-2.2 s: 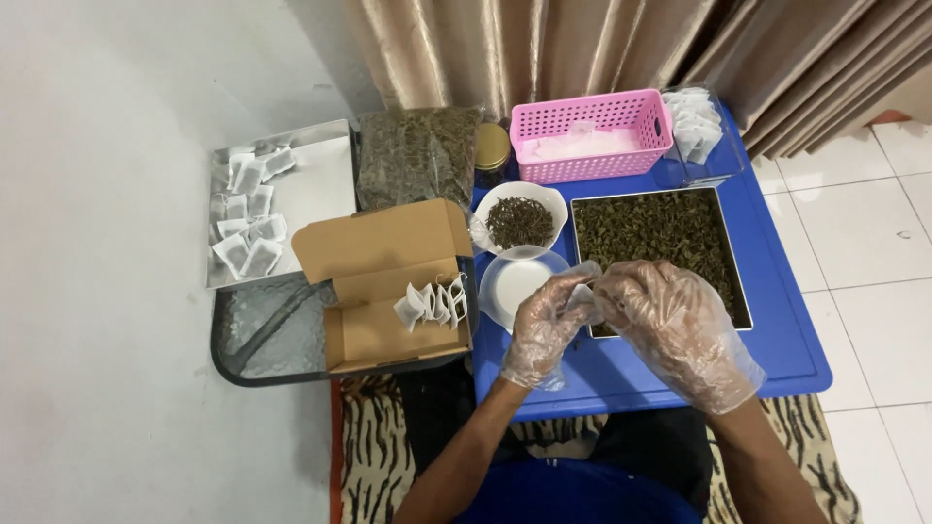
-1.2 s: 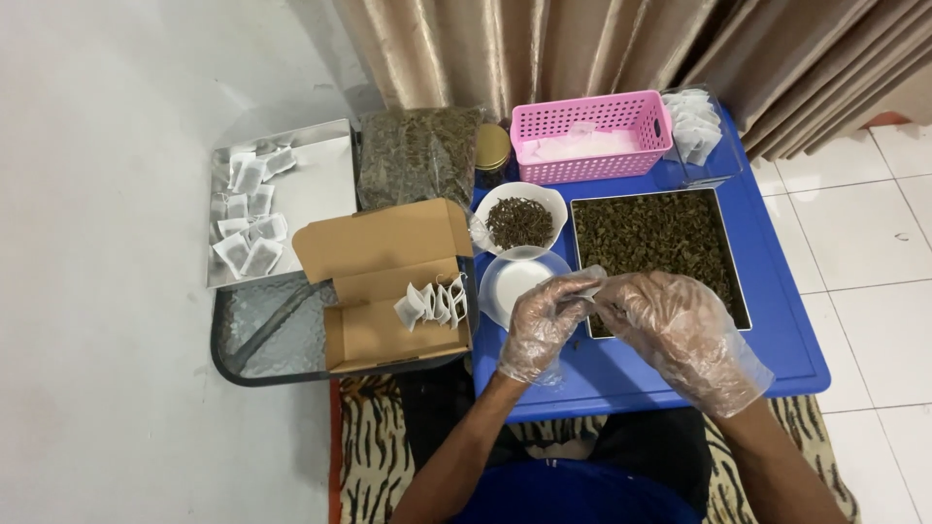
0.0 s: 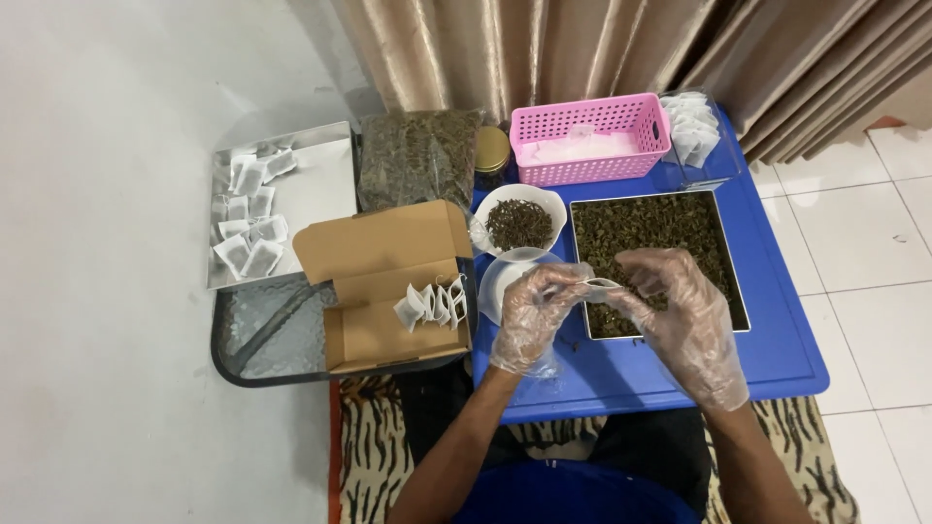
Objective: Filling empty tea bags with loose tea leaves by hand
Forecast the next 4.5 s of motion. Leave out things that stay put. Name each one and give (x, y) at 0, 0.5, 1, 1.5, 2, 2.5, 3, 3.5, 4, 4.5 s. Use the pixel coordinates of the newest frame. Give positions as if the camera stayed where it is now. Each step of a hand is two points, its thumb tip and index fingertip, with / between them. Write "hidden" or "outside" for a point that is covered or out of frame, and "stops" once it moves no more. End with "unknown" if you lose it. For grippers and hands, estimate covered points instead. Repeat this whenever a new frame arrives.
left hand: (593, 289)/(585, 278) (604, 291)/(598, 284) (599, 283)/(593, 277) (593, 276)/(584, 273) (594, 278)/(585, 275) (595, 284)/(585, 279) (609, 300)/(601, 277) (609, 310)/(601, 286) stops
right hand: (607, 294)/(617, 264) (607, 283)/(608, 284) (612, 283)/(614, 282) (596, 294)/(609, 264) (584, 307)/(596, 280) (592, 306)/(602, 270) (603, 292)/(606, 292) stops

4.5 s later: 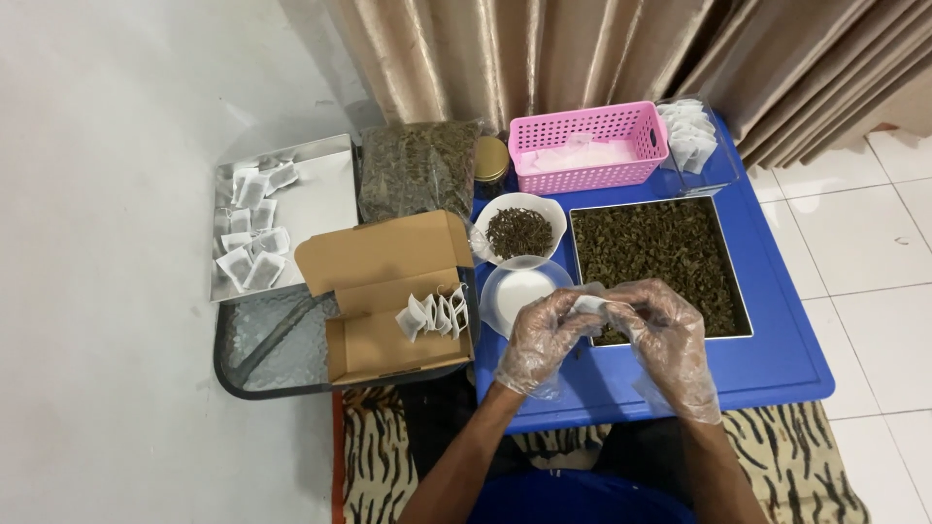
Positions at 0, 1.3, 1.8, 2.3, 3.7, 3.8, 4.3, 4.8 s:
white tea bag: (590, 304) (530, 299) (530, 299) (530, 299) (528, 297) (528, 295) (530, 298) (559, 307)
left hand: (609, 318)/(605, 294) (628, 461)/(635, 455) (617, 451)/(628, 437) (602, 412)/(610, 393) (598, 415)/(607, 401) (598, 415)/(608, 402) (598, 416)/(606, 403) (555, 340)/(540, 318)
right hand: (606, 300)/(604, 298) (543, 270)/(536, 271) (626, 317)/(621, 316) (583, 299)/(584, 296) (524, 271)/(512, 272) (526, 268)/(514, 271) (533, 280)/(520, 290) (583, 289)/(569, 290)

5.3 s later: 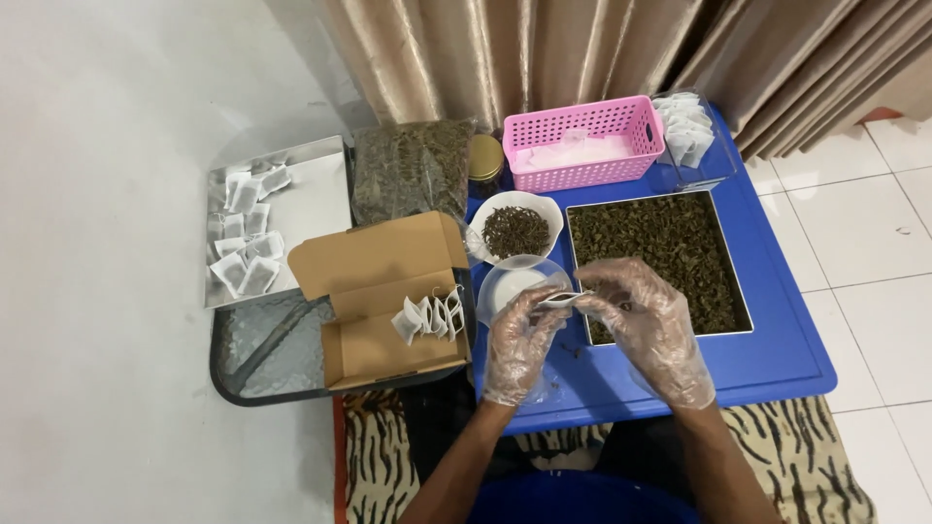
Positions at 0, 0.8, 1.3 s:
white tea bag: (561, 300) (567, 313) (596, 295)
left hand: (568, 310)/(565, 289) (583, 316)/(578, 306) (570, 351)/(574, 339)
right hand: (573, 300)/(571, 279) (577, 305)/(574, 299) (632, 291)/(614, 280)

